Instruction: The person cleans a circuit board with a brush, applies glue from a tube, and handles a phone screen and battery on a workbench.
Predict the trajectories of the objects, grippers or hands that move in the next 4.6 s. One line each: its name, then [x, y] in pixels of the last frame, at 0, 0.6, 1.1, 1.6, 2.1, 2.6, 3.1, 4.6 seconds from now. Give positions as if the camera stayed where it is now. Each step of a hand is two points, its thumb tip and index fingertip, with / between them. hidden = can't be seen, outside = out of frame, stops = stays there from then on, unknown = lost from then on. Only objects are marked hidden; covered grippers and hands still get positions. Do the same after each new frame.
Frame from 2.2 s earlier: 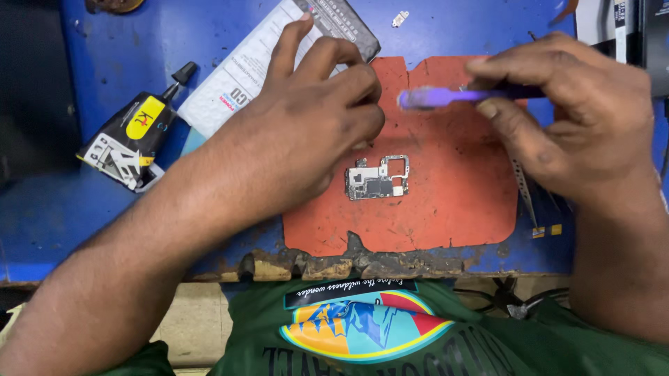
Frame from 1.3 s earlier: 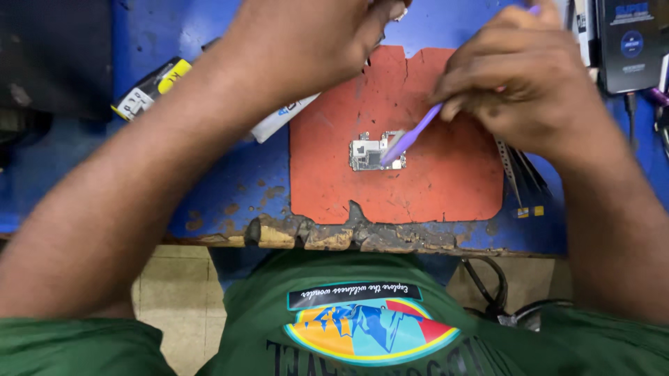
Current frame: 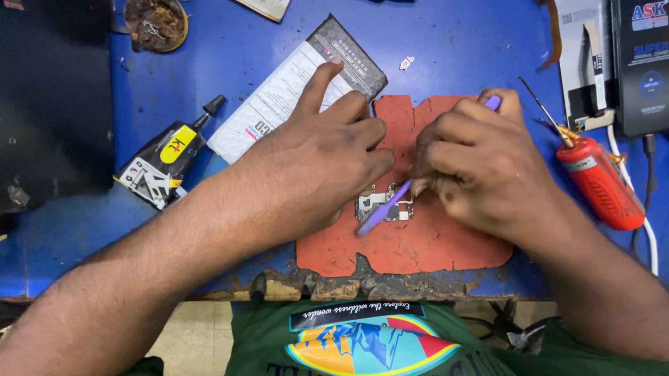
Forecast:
purple toothbrush: [420, 172] [415, 173] [429, 166] [452, 153] [439, 166] [431, 171] [452, 151] [443, 159]
left hand: [349, 180]/[367, 169] [349, 179]/[367, 171] [349, 173]/[359, 169] [352, 179]/[357, 170] [361, 194]/[362, 173] stops
right hand: [436, 173]/[436, 174] [428, 179]/[431, 178] [433, 173]/[435, 175] [447, 163]/[454, 161] [444, 174]/[450, 175] [450, 171]/[449, 168] [456, 163]/[449, 158] [448, 172]/[440, 166]

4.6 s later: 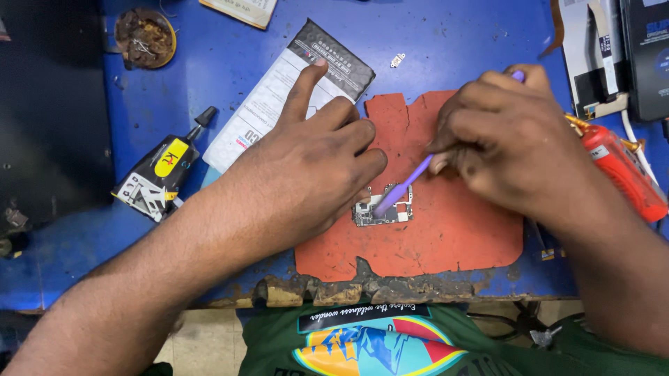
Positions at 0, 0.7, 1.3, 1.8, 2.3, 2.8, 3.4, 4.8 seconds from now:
purple toothbrush: [440, 150] [422, 170] [412, 174] [411, 176] [428, 160] [435, 154] [442, 147] [430, 160]
right hand: [447, 164]/[437, 159] [431, 179]/[433, 176] [429, 178]/[424, 176] [431, 173]/[422, 174] [432, 171]/[427, 169] [439, 166]/[439, 161] stops

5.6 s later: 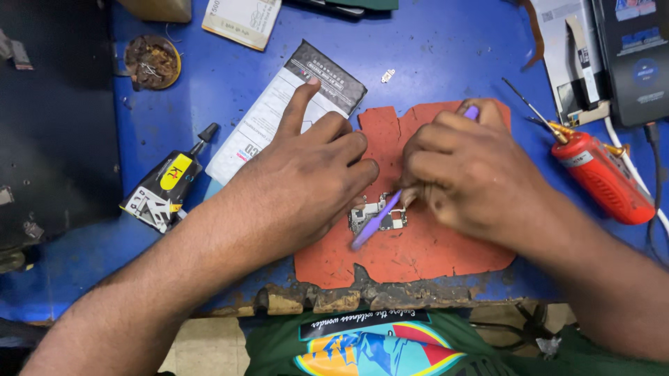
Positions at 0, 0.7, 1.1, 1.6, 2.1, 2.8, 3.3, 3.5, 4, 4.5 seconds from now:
purple toothbrush: [408, 184] [422, 167] [402, 185] [423, 166] [429, 161] [427, 169] [439, 159] [423, 178] [415, 189] [428, 167]
right hand: [422, 184]/[421, 181] [424, 176]/[422, 173] [421, 184]/[415, 181] [432, 178]/[422, 173] [429, 173]/[433, 165] [430, 184]/[435, 178] [444, 176]/[438, 170] [435, 186]/[434, 179] [430, 192]/[432, 185] [435, 181]/[433, 176]

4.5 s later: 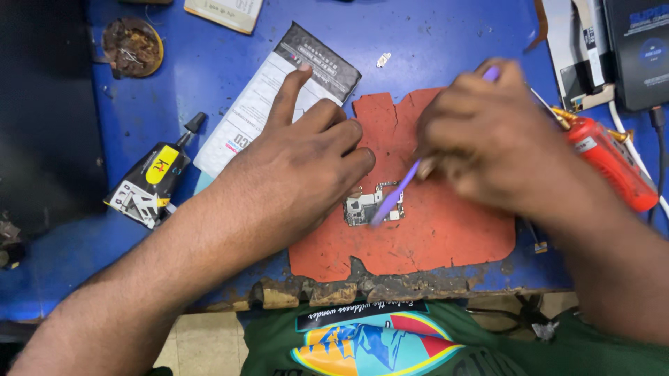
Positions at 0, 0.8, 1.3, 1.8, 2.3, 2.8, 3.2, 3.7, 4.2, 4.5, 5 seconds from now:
purple toothbrush: [425, 155] [432, 147] [412, 169] [413, 170] [438, 145] [419, 168] [438, 147] [430, 158] [404, 183] [403, 183] [427, 154]
right hand: [433, 169]/[431, 163] [426, 165]/[430, 157] [428, 176]/[423, 171] [432, 172]/[426, 167] [439, 161]/[437, 153] [439, 171]/[433, 168] [444, 161]/[444, 154] [437, 163]/[439, 156] [423, 178]/[419, 174] [418, 180]/[419, 175] [425, 166]/[424, 162]

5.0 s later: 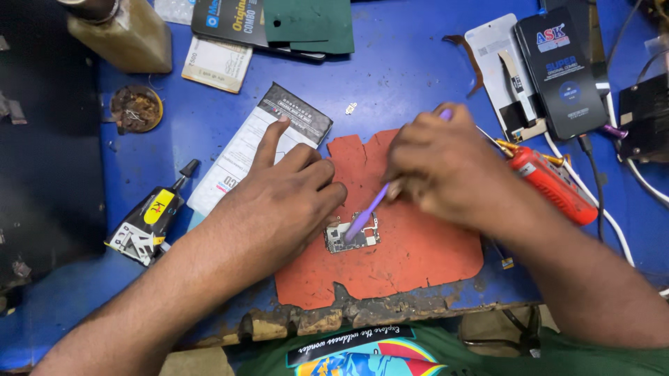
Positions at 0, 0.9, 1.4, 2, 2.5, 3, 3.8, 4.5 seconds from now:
purple toothbrush: [392, 182] [398, 175] [327, 193] [339, 202] [342, 206] stops
left hand: [330, 213]/[321, 206] [328, 214]/[324, 206] [358, 204]/[373, 147] [363, 206]/[349, 182] [364, 211]/[348, 187] [364, 212]/[347, 192] [353, 211]/[347, 188] [338, 211]/[349, 182]
right hand: [392, 192]/[389, 189] [398, 183]/[400, 174] [403, 165]/[398, 143] [543, 81]/[612, 16] [538, 81]/[612, 6] [535, 79]/[603, 18] [631, 26]/[633, 36] [644, 11]/[647, 26]

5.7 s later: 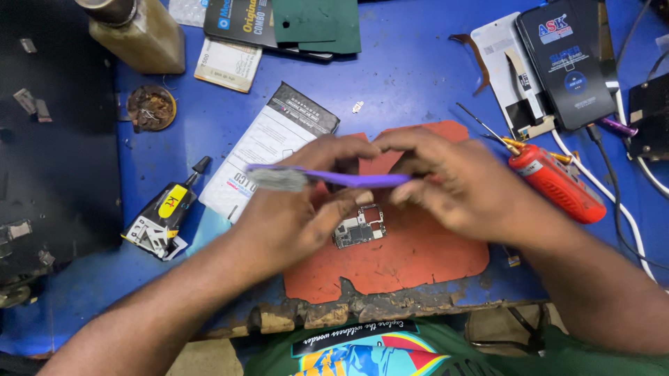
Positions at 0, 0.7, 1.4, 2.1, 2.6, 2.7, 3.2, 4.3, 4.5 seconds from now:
purple toothbrush: [340, 180] [420, 154] [405, 165] [391, 180] [393, 179] [405, 171] [393, 183] [398, 169] [408, 163]
phone circuit board: [359, 228] [347, 191] [346, 197] [347, 194] [348, 194] [349, 194] [348, 195] stops
left hand: [365, 198]/[370, 161] [338, 206]/[333, 182] [309, 200]/[343, 177] [314, 198]/[345, 175] [316, 200]/[344, 174] [310, 199]/[343, 174] [311, 199]/[344, 174] [308, 195]/[343, 173] [310, 192]/[344, 176]
right hand: [408, 185]/[386, 154] [439, 148]/[445, 133] [415, 161]/[420, 156] [420, 161]/[425, 156] [417, 157]/[422, 156] [423, 154]/[428, 152] [417, 163]/[422, 159] [413, 159]/[417, 153] [420, 154]/[422, 152]

